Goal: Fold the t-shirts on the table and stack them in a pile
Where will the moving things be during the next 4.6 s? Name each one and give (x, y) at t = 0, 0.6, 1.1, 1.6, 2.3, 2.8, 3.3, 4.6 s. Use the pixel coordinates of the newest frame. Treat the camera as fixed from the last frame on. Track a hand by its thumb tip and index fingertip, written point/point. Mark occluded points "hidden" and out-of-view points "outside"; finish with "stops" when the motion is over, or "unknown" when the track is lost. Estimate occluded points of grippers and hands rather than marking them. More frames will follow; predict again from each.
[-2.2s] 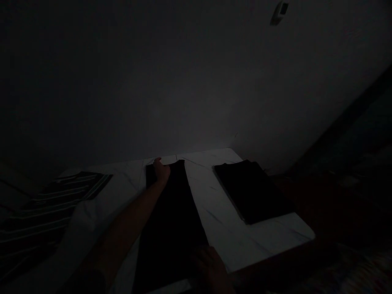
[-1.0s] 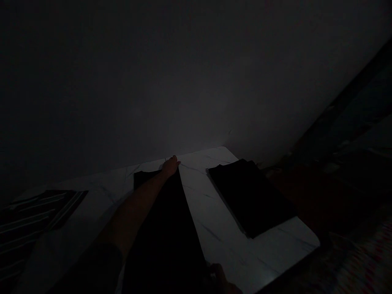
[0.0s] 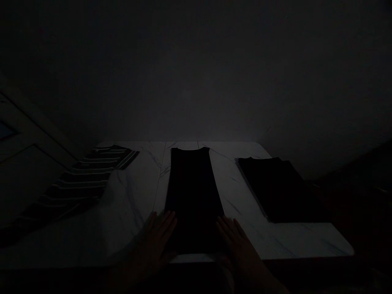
black t-shirt: (193, 200) (190, 191) (188, 184) stops

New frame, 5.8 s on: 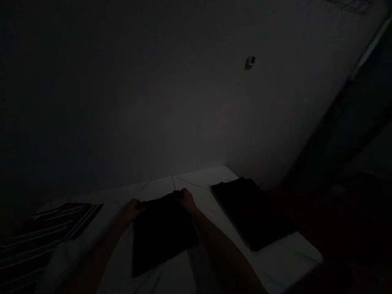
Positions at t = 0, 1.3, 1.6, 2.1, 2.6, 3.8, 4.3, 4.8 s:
black t-shirt: (164, 231) (278, 205) (260, 206) (258, 207) (230, 200) stops
dark striped t-shirt: (40, 237) (40, 237) (40, 237) (40, 237) (40, 237) (40, 237) (40, 237) outside
left hand: (146, 208)/(143, 205) (243, 187)/(239, 182) (229, 191)/(229, 186) (226, 191)/(225, 186) (251, 209)/(251, 199) (184, 226)/(187, 209) (67, 287)/(68, 264) (94, 251)/(100, 253)
right hand: (177, 198)/(179, 195) (276, 184)/(271, 180) (257, 187)/(254, 187) (251, 183)/(249, 183) (247, 195)/(246, 186) (247, 209)/(245, 198) unknown

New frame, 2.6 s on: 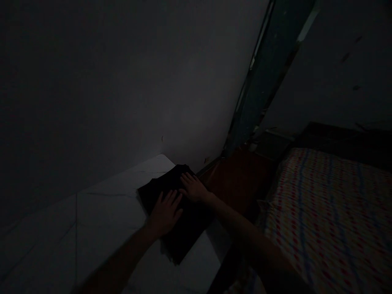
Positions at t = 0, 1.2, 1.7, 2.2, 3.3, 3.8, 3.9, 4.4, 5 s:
left hand: (180, 207)/(182, 193) (69, 293)/(67, 266) unknown
right hand: (179, 189)/(179, 177) (177, 208)/(177, 193) unknown

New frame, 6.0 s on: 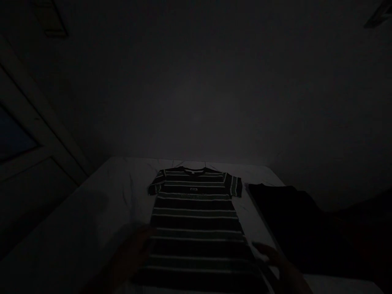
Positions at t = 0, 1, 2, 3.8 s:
dark striped t-shirt: (195, 225) (191, 212) (192, 220) hidden
left hand: (152, 240)/(159, 231) (154, 175)/(154, 169) (146, 249)/(152, 233) unknown

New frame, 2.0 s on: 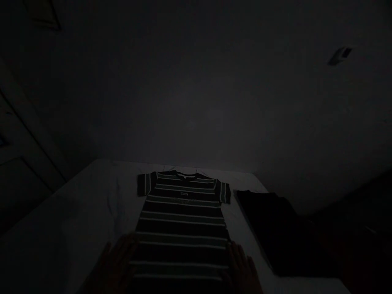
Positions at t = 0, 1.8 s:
right hand: (226, 267)/(225, 246) (166, 210)/(164, 195)

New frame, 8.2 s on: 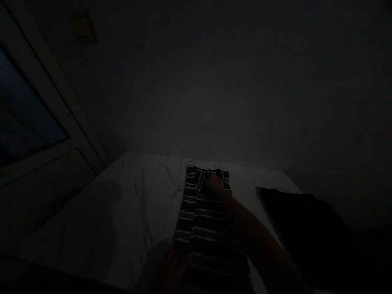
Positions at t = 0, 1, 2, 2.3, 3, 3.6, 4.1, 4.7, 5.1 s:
dark striped t-shirt: (209, 225) (207, 225) (205, 225) (205, 225) (206, 225) (207, 226) (206, 250) (203, 218) (203, 218)
right hand: (204, 178)/(205, 176) (176, 280)/(178, 271) outside/(245, 274) outside/(245, 276) outside/(240, 285) outside/(237, 271) (261, 284)/(251, 276) (226, 194)/(225, 197) (229, 212)/(231, 205)

